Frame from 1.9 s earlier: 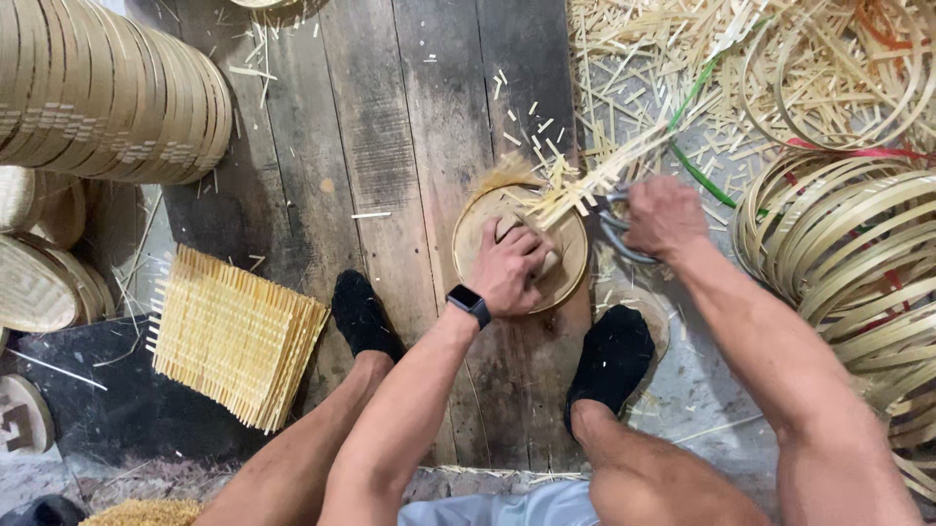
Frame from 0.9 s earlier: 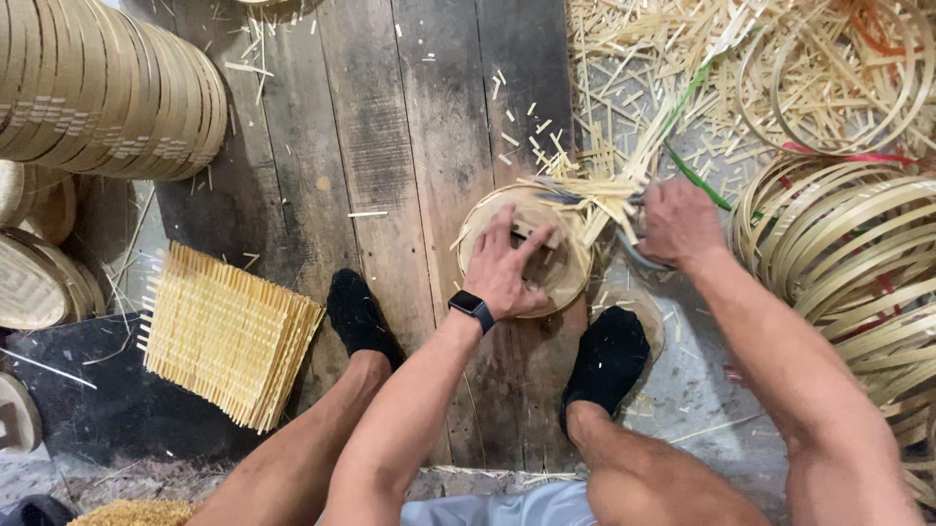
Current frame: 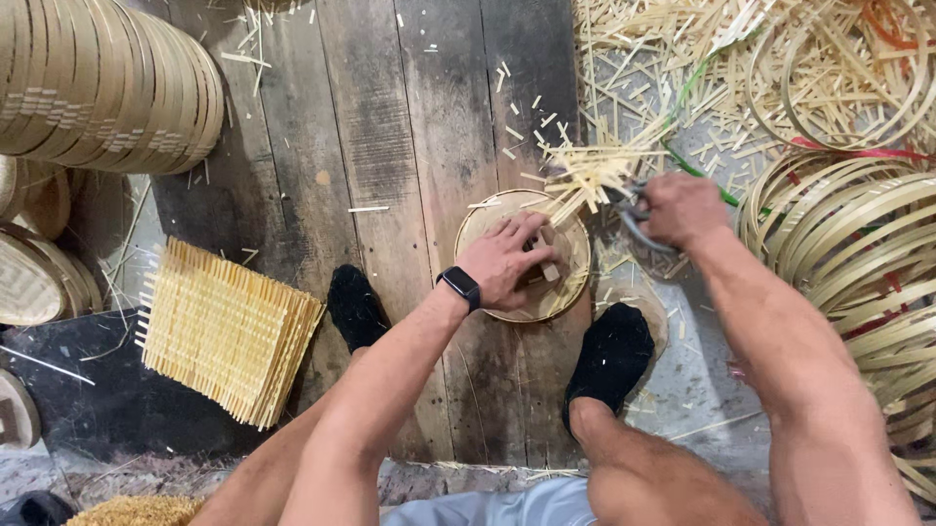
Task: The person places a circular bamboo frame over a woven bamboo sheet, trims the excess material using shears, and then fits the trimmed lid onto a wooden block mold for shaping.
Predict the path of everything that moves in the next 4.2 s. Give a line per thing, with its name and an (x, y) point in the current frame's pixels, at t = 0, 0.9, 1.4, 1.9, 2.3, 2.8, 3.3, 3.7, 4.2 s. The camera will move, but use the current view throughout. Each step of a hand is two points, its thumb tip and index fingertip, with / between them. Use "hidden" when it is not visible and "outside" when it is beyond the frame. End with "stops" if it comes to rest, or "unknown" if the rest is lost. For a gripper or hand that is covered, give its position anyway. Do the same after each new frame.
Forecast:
large grey-handled shears: (632, 209) (698, 172) stops
round wooden mold with block handle: (524, 254) (539, 267) (533, 280) (514, 272) (510, 290) (515, 311) hidden (397, 372) (234, 297)
round woven bamboo lid: (522, 256) (530, 263) (533, 268) (524, 252) (519, 263) (519, 245) (476, 259) (422, 207) (298, 110)
left hand: (524, 294)/(555, 253) (529, 197)/(521, 190) (472, 265)/(471, 256) (491, 300)/(493, 288) (486, 296)/(485, 299) (469, 249)/(493, 252) (423, 229)/(403, 225) (460, 270)/(466, 247) (339, 172)/(336, 156)
right hand: (632, 211)/(663, 209) (586, 241)/(595, 241) (595, 277)/(597, 274) (579, 282)/(576, 288) (566, 282)/(599, 261) (530, 294)/(588, 231) (696, 273)/(679, 223) (635, 309)/(621, 269) (624, 270)/(604, 268)

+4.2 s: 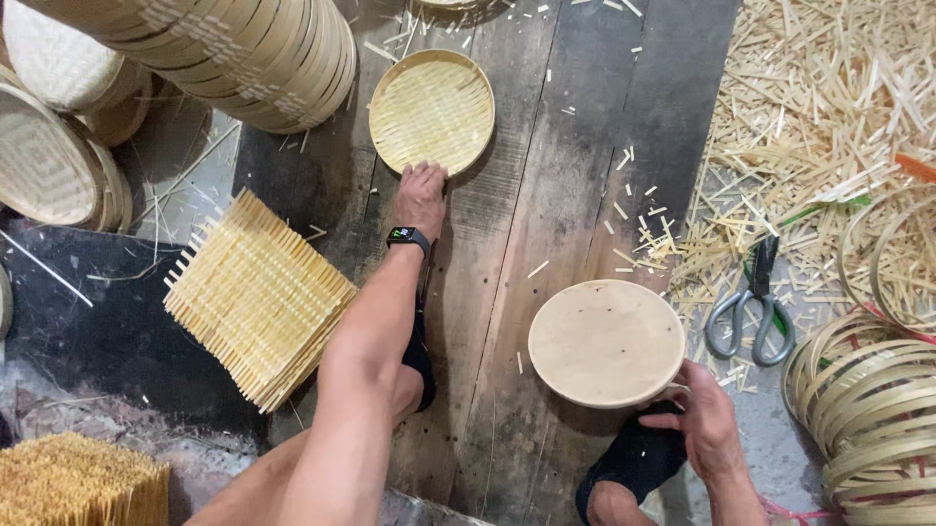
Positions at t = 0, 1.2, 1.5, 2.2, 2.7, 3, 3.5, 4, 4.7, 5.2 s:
round wooden mold with block handle: (605, 343) outside outside hidden hidden hidden hidden hidden hidden hidden
woven bamboo sheet: (257, 298) (237, 241) (552, 284) (585, 300) (596, 299) stops
thin circular bamboo frame: outside outside outside outside outside outside outside outside (596, 508) (586, 375)
left hand: (437, 181)/(441, 166) (200, 289)/(208, 292) (501, 394)/(515, 388) (502, 289)/(495, 281) (502, 270)/(467, 245) (500, 245)/(474, 214) (652, 347)/(674, 354) (582, 335)/(577, 423) (531, 291)/(525, 326) (483, 247)/(500, 269)
right hand: (692, 373)/(664, 362) (642, 383)/(624, 382) (683, 367)/(661, 355) (632, 328)/(648, 318) (892, 293)/(935, 286) outside (895, 521)/outside (599, 450)/(592, 435) (748, 366)/(719, 393) (698, 349)/(695, 314)

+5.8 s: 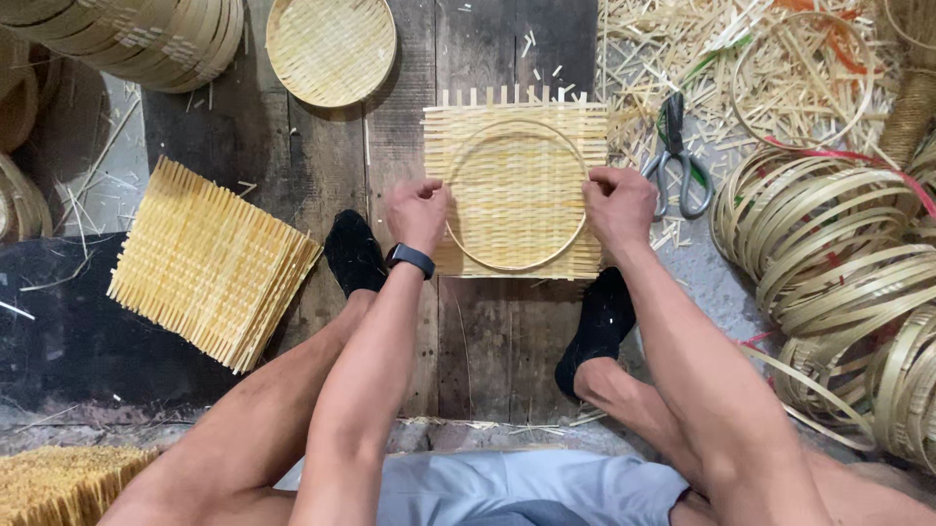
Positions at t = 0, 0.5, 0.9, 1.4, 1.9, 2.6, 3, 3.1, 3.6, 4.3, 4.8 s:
large grey-handled shears: (674, 156) (674, 156) (674, 156) (674, 156) (674, 156) (674, 156) (674, 156) (674, 156) (674, 156) (650, 167) (646, 224)
round wooden mold with block handle: hidden hidden hidden hidden hidden hidden hidden hidden hidden (511, 192) (535, 174)
woven bamboo sheet: (515, 186) (515, 186) (515, 186) (515, 186) (515, 172) (523, 203) (518, 212) (520, 207) (524, 209) (515, 192) (538, 179)
thin circular bamboo frame: (516, 194) (515, 196) (517, 202) (516, 196) (515, 174) (530, 177) (526, 200) (528, 197) (537, 207) (531, 183) (561, 145)
left hand: (445, 187)/(439, 180) (445, 190)/(437, 186) (449, 195)/(438, 190) (448, 192)/(442, 189) (512, 139)/(504, 114) (514, 117)/(517, 127) (511, 128)/(501, 147) (511, 124)/(505, 140) (538, 159)/(518, 141) (522, 229)/(480, 169) (543, 210)/(554, 148)
right hand: (588, 181)/(592, 173) (582, 182)/(590, 175) (583, 188)/(592, 178) (585, 188)/(592, 182) (472, 264)/(481, 212) (538, 136)/(532, 130) (542, 134)/(543, 151) (549, 134)/(548, 154) (575, 126)/(578, 139) (644, 206)/(675, 187) (630, 254)/(640, 254)

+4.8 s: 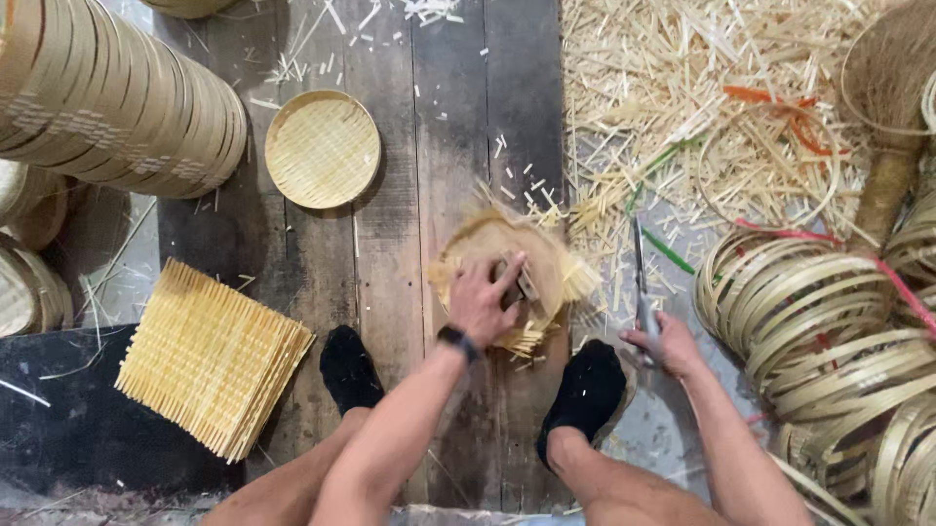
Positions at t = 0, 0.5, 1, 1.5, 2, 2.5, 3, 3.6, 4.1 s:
large grey-handled shears: (643, 297) (585, 272) (594, 272) (601, 281) (653, 294) (640, 320) (614, 284) (602, 272) (600, 267)
round wooden mold with block handle: (506, 275) (510, 276) (508, 279) (513, 284) (513, 278) (521, 278) (526, 281) (526, 285) (521, 288)
thin circular bamboo frame: (506, 278) (511, 277) (508, 280) (510, 285) (513, 280) (518, 279) (524, 283) stops
left hand: (519, 306)/(522, 253) (548, 303)/(523, 255) (535, 312)/(524, 259) (525, 320)/(528, 269) (589, 284)/(558, 237) (541, 302)/(479, 249) (558, 309)/(514, 245) (546, 322)/(541, 252) (529, 334)/(550, 270)
right hand: (623, 334)/(637, 330) (597, 287)/(625, 272) (601, 288)/(630, 278) (612, 290)/(632, 294) (652, 324)/(611, 326) (622, 328)/(648, 324) (620, 300)/(641, 287) (611, 281)/(635, 269) (618, 278)/(637, 269)

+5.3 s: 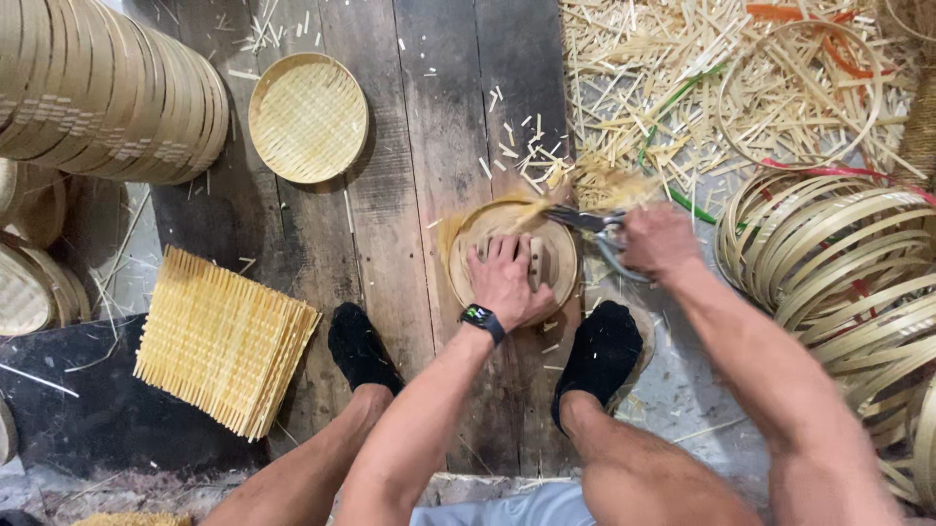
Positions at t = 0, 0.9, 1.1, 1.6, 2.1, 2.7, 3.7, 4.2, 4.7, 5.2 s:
large grey-handled shears: (603, 228) (602, 231) (585, 226) (593, 229) (593, 229) (685, 194) stops
round wooden mold with block handle: (512, 260) (506, 262) (513, 262) (513, 263) (508, 269) (525, 285) (539, 293) (535, 263) (534, 261) (559, 258)
woven bamboo sheet: (512, 260) (507, 261) (513, 261) (513, 263) (508, 268) (525, 282) (539, 298) (535, 269) (521, 258) (542, 242)
thin circular bamboo frame: (512, 260) (507, 261) (513, 261) (513, 263) (508, 268) (525, 282) (539, 298) (535, 269) (521, 258) (542, 242)
left hand: (545, 287)/(526, 233) (543, 282)/(504, 224) (542, 275)/(501, 217) (528, 294)/(534, 233) (504, 307)/(537, 257) (511, 217)/(502, 215) (487, 280)/(484, 275) (503, 303)/(512, 293) (486, 293)/(487, 288) (512, 262)/(517, 236)
right hand: (620, 239)/(639, 225) (622, 238)/(639, 220) (602, 248)/(630, 216) (618, 236)/(638, 224) (619, 237)/(633, 226) (585, 262)/(585, 259) (595, 296)/(598, 302) (583, 293)/(582, 301) (573, 298)/(611, 243) (546, 292)/(594, 244)

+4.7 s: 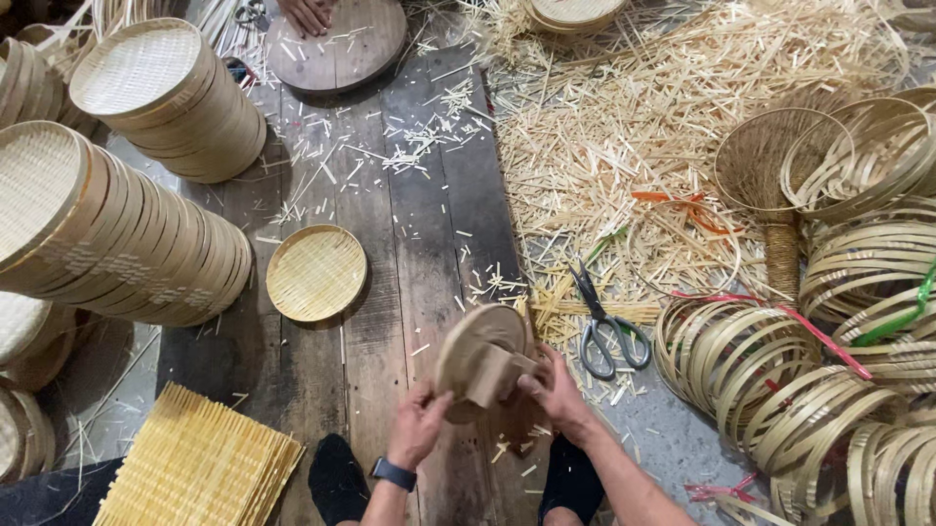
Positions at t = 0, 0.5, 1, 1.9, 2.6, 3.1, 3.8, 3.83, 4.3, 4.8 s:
round wooden mold with block handle: (486, 364) (504, 351) (505, 351) hidden (453, 362) stops
woven bamboo sheet: (475, 358) (491, 336) (389, 348) (460, 362) (394, 289) (295, 271) stops
thin circular bamboo frame: (475, 358) (491, 336) (389, 348) (460, 362) (394, 289) (295, 271) stops
woven bamboo sheet: (197, 463) (197, 463) (197, 463) (197, 463) (197, 463) (197, 463) (197, 463) (197, 463) (162, 488) (202, 370)
left hand: (447, 398)/(447, 395) (470, 347)/(472, 334) (320, 336)/(339, 361) (404, 321)/(409, 335) (393, 354)/(399, 334) (319, 324)/(326, 307) (245, 508)/(186, 477) (241, 509)/(190, 484) (215, 515)/(193, 515) (241, 443)/(252, 423)
right hand: (519, 383)/(542, 346) (497, 383)/(530, 346) (534, 373)/(512, 350) (535, 384)/(533, 389) (533, 407)/(536, 403) (528, 410)/(531, 408) (524, 411)/(529, 408) (524, 411)/(529, 408) (521, 407)/(526, 404) (530, 389)/(529, 394)

